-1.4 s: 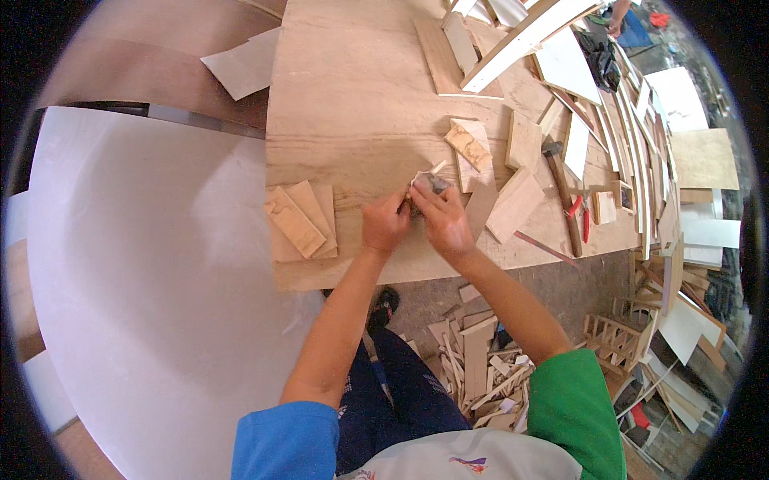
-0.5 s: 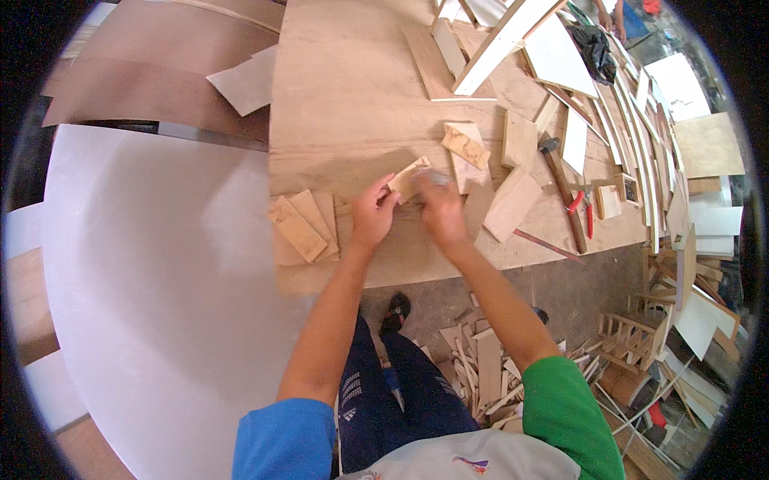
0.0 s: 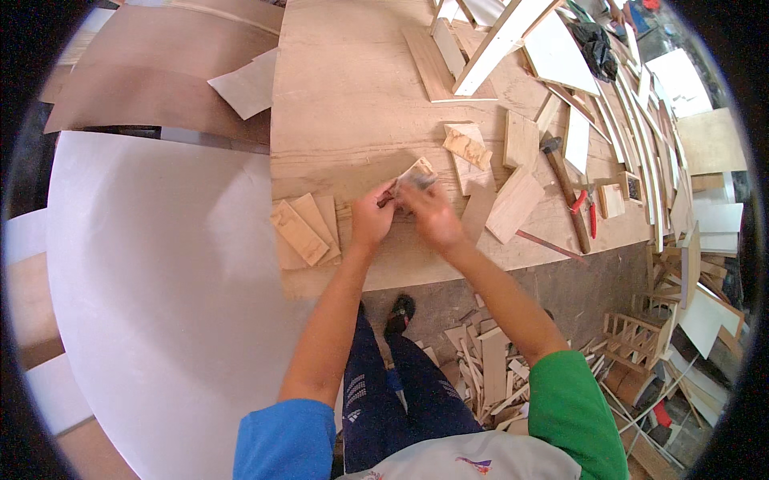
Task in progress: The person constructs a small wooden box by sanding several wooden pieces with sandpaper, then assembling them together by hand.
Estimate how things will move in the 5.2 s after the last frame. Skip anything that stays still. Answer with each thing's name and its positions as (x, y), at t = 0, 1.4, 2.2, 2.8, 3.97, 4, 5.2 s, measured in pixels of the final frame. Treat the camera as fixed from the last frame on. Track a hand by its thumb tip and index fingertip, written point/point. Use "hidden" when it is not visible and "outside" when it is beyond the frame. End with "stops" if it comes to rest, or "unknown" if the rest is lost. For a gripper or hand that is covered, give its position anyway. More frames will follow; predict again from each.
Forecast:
folded sandpaper: (419, 181) (471, 163) (444, 197) (466, 182) (448, 176) (460, 171) (423, 247)
short wooden slat: (411, 176) (416, 186) (418, 202) (438, 206) (426, 202) (433, 198) (401, 247)
left hand: (398, 201)/(396, 180) (402, 200)/(401, 190) (426, 226)/(418, 182) (426, 224)/(423, 185) (427, 225)/(418, 199) (427, 226)/(418, 200) (395, 242)/(390, 230)
right hand: (424, 204)/(409, 187) (466, 182)/(461, 161) (445, 217)/(433, 201) (441, 213)/(436, 199) (448, 202)/(435, 188) (449, 203)/(438, 188) (433, 250)/(426, 234)

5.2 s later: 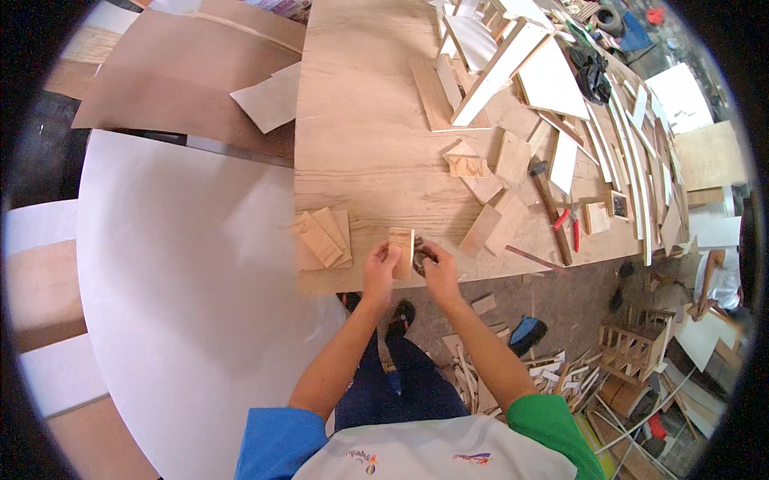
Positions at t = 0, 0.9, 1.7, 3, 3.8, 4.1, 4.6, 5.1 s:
folded sandpaper: (421, 254) (371, 236) (474, 273) (418, 208) (414, 205) (403, 236) (439, 251) (442, 212)
short wooden slat: (401, 253) (320, 235) (309, 233) stops
wooden slat with a brown face: (479, 229) (479, 229) (479, 229) (399, 226) (400, 222) (411, 209) (440, 212) (432, 219)
left hand: (397, 249)/(393, 239) (321, 240)/(310, 220) (460, 236)/(450, 219) (392, 239)/(388, 226) (389, 234)/(389, 225) (390, 224)/(400, 227) (438, 214)/(428, 220) (421, 213)/(425, 207)
right hand: (429, 257)/(424, 243) (384, 242)/(377, 226) (481, 270)/(477, 264) (419, 233)/(403, 224) (420, 220)/(405, 212) (415, 245)/(400, 240) (444, 252)/(433, 252) (445, 234)/(432, 214)

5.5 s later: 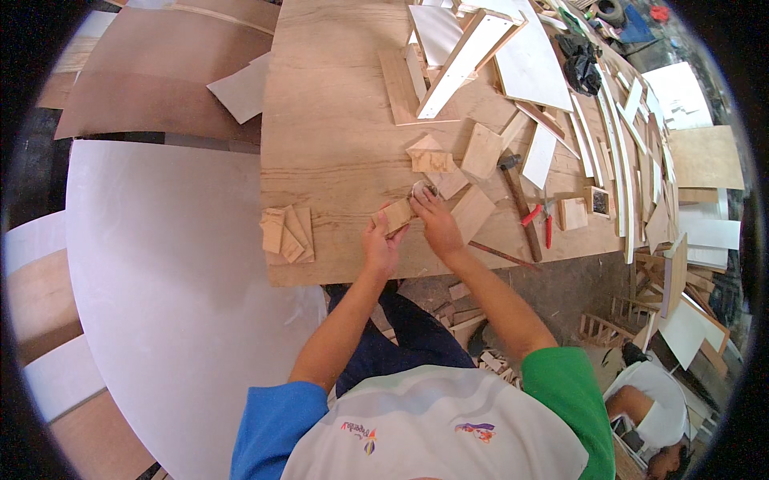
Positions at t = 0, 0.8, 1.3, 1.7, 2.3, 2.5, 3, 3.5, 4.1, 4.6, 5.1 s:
folded sandpaper: (423, 192) (395, 208) (437, 212) (403, 231) (454, 182) (473, 189) (400, 231) (374, 230) (390, 182) (438, 209) (458, 181)
wooden slat with a brown face: (398, 215) (406, 205) (385, 212) (403, 207) (417, 231) (387, 232) (371, 222) (371, 204) (385, 215) (399, 188) (383, 182)
left hand: (383, 213)/(388, 204) (397, 224)/(394, 211) (381, 223)/(378, 215) (391, 227)/(398, 224) (399, 234)/(407, 237) (392, 239)/(400, 231) (376, 227)/(384, 214) (372, 228)/(374, 212) (379, 246)/(380, 223) (401, 203)/(395, 195) (389, 200)/(379, 192)
right hand: (432, 216)/(418, 197) (420, 225)/(405, 204) (448, 218)/(445, 195) (421, 244)/(399, 229) (464, 202)/(445, 183) (478, 204)/(472, 183) (410, 243)/(393, 227) (394, 238)/(374, 230) (410, 195)/(387, 185) (435, 230)/(425, 214) (451, 200)/(448, 187)

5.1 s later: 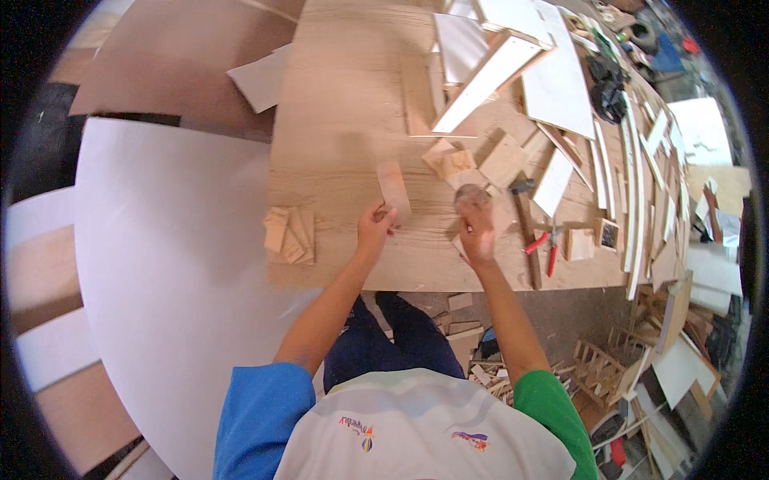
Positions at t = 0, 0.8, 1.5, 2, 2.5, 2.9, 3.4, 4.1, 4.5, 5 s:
short wooden slat: (276, 230) (280, 226) (324, 162) (307, 141) (309, 139) (316, 139) (315, 150) (287, 149) (267, 246) (290, 280)
wooden slat with a brown face: (394, 192) (348, 227) (412, 168) (403, 168) (403, 168) (396, 162) (383, 162) (454, 134) (463, 139) (462, 147)
long wooden slat: (292, 245) (302, 197) (313, 157) (307, 160) (312, 167) (316, 172) (321, 178) (309, 168) (295, 254) (316, 289)
left hand: (398, 211)/(390, 200) (308, 241)/(277, 223) (336, 180)/(314, 153) (313, 163)/(301, 141) (327, 162)/(313, 135) (323, 160)/(310, 136) (326, 168)/(320, 154) (288, 164)/(283, 151) (275, 255)/(260, 249) (297, 287)/(283, 281)
right hand: (461, 219)/(460, 205) (351, 237)/(359, 226) (405, 187)/(419, 176) (406, 193)/(417, 182) (406, 193)/(419, 187) (383, 182)/(414, 174) (362, 186)/(390, 173) (438, 157)/(453, 147) (447, 162)/(460, 150) (445, 167)/(458, 153)

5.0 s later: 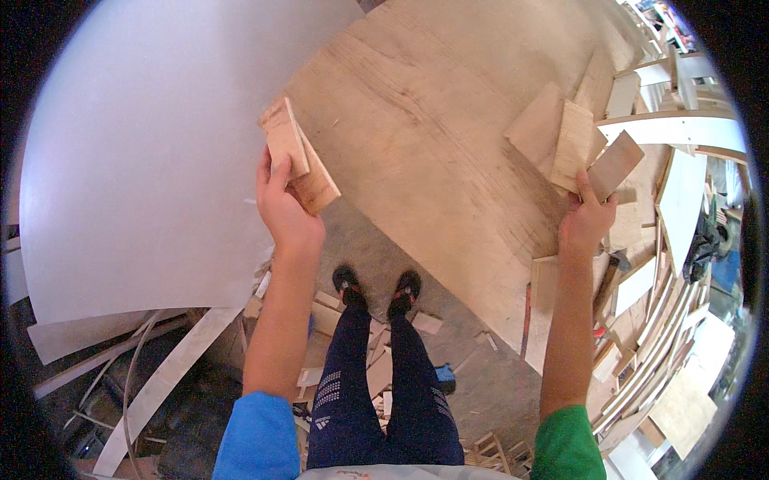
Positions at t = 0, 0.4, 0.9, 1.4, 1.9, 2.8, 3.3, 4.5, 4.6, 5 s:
short wooden slat: (285, 139) (352, 105) (428, 42) (431, 17) stops
wooden slat with a brown face: (613, 167) (629, 189) (545, 118) (535, 132) (525, 130) (510, 132) (534, 170) (528, 148) stops
long wooden slat: (311, 178) (386, 149) (427, 69) (408, 13) stops
long wooden slat: (573, 146) (573, 146) (573, 146) (573, 146) (457, 159) (443, 163) (450, 102) (459, 96) (459, 95) (456, 103)
square plywood panel: (544, 133) (544, 133) (544, 133) (544, 133) (463, 145) (449, 153) stops
left hand: (286, 156)/(274, 139) (350, 142)/(320, 117) (404, 67)/(396, 49) (464, 135)/(483, 86) (461, 148)/(465, 100) (425, 173)/(456, 137) (448, 110)/(439, 86) (446, 106)/(468, 76) (445, 102)/(468, 72) (430, 95)/(462, 76)
right hand: (584, 170)/(598, 170) (597, 193)/(612, 191) (513, 147)/(530, 144) (506, 172)/(523, 170) (492, 190)/(512, 176) (482, 211)/(494, 186) (544, 169)/(544, 150) (493, 198)/(511, 185) (493, 198)/(511, 184) (485, 202)/(503, 181)

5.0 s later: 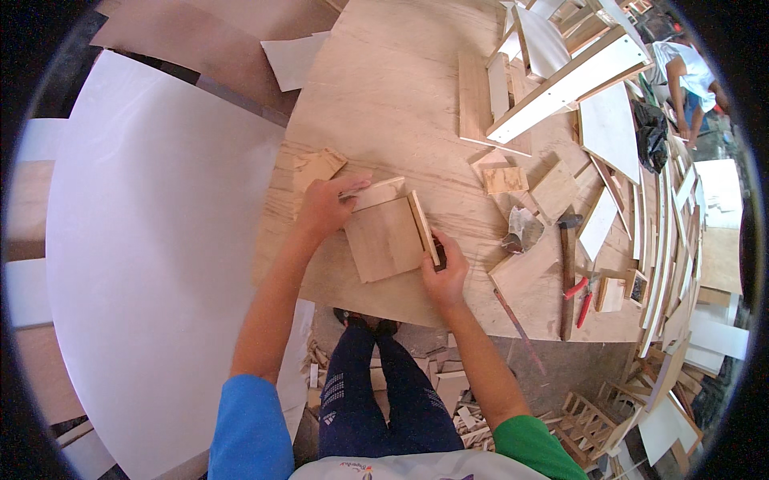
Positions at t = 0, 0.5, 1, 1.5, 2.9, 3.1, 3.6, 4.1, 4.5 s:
wooden slat with a brown face: (423, 228) (421, 228) (425, 217) (438, 209) stops
long wooden slat: (373, 194) (363, 197) (371, 202) (390, 194) (345, 153) (346, 148) (376, 171) (396, 193) (399, 197)
square plywood panel: (384, 239) (384, 239) (384, 239) (396, 236) (384, 183) (390, 185) (405, 254) (405, 235) (399, 237)
left hand: (351, 201)/(365, 173) (337, 222)/(341, 187) (342, 226)/(348, 201) (358, 209)/(366, 189) (328, 189)/(319, 173) (332, 183)/(321, 169) (348, 195)/(346, 179) (363, 207)/(365, 192) (362, 210)/(369, 194)
right hand: (431, 253)/(435, 231) (434, 251)/(438, 230) (416, 253)/(429, 220) (390, 279)/(397, 236) (371, 226)/(388, 183) (366, 219)/(388, 189) (413, 297)/(409, 271) (424, 269)/(406, 254) (416, 270)/(405, 245)

